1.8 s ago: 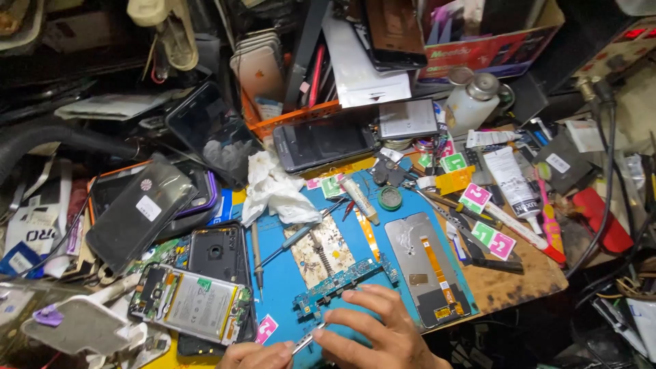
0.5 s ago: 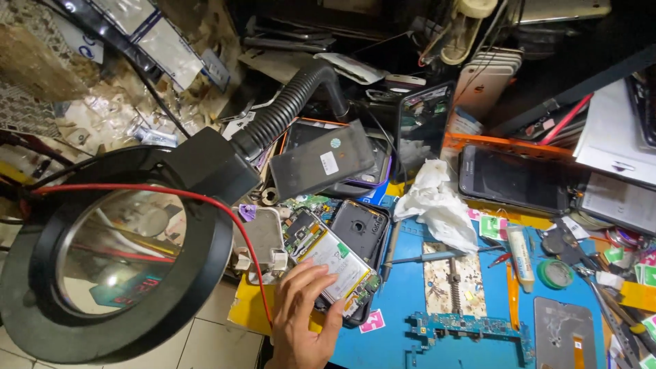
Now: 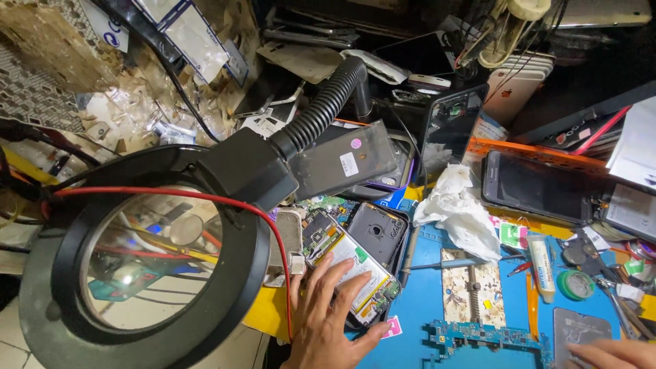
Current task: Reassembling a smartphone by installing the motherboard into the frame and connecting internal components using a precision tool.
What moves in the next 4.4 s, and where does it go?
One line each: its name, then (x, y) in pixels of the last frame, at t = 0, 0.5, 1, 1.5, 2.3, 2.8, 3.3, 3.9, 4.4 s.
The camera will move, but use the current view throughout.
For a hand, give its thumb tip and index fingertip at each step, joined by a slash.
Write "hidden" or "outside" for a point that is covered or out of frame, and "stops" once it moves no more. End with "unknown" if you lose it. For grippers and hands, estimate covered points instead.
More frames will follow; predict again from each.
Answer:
left hand: (388, 322)/(370, 275) (378, 316)/(362, 280) (378, 316)/(363, 279) (378, 317)/(362, 282) (380, 313)/(364, 280) (401, 319)/(373, 283) (381, 318)/(363, 287) stops

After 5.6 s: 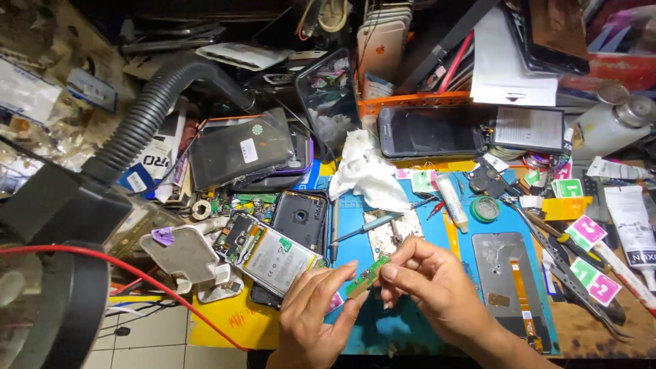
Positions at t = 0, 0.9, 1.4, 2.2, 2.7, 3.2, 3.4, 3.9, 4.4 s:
small green circuit board: (367, 278) (400, 288) (405, 289) (405, 300) (417, 299) (413, 297) stops
left hand: (362, 293)/(353, 269) (383, 290)/(394, 301) (389, 293)/(398, 293) (408, 292)/(416, 270) (398, 295)/(400, 253) (393, 296)/(402, 267) (393, 296)/(401, 268) (390, 295)/(398, 269) (390, 296)/(402, 286)
right hand: (385, 270)/(391, 273) (412, 300)/(414, 273) (414, 301)/(417, 274) (429, 320)/(435, 283) (433, 311)/(437, 294) stops

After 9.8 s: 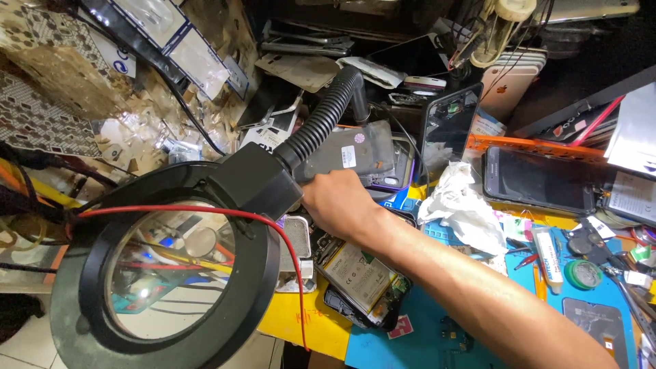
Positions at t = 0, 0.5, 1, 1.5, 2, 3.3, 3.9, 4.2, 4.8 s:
small blue circuit board: hidden (390, 232) (491, 310) (500, 336) (515, 350) (505, 357) (505, 358) (507, 362) (511, 363)
right hand: (310, 198)/(320, 204) (406, 227)/(401, 229) (500, 300)/(503, 307) (527, 354)/(521, 325) (531, 367)/(541, 345) (530, 368)/(526, 338) outside/(521, 351) stops

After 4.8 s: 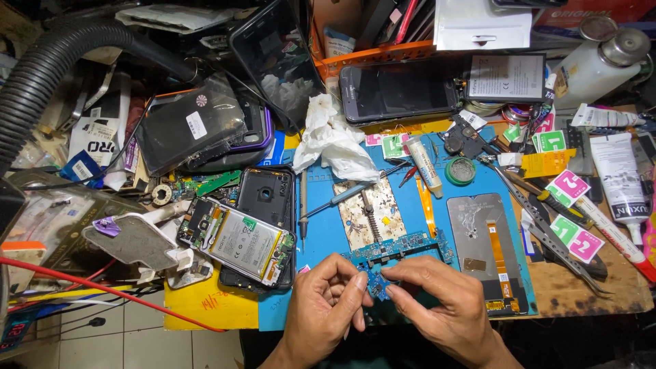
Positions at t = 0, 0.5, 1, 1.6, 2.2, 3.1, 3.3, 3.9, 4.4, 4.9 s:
small blue circuit board: (377, 283) (379, 283) (395, 250) (405, 241) (409, 232) (402, 233) (395, 232) (403, 245) stops
left hand: (367, 277)/(364, 290) (375, 283)/(368, 290) (386, 249)/(394, 242) (403, 230)/(403, 224) (395, 230)/(397, 221) (388, 230)/(396, 215) (388, 230)/(396, 213) (389, 231)/(387, 245) stops
right hand: (385, 289)/(384, 271) (389, 282)/(388, 283) (413, 253)/(404, 239) (416, 244)/(419, 222) (416, 241)/(421, 222) (405, 247)/(418, 227) (406, 250)/(411, 228) (423, 240)/(414, 218) (425, 241)/(413, 220) (425, 244)/(415, 224)

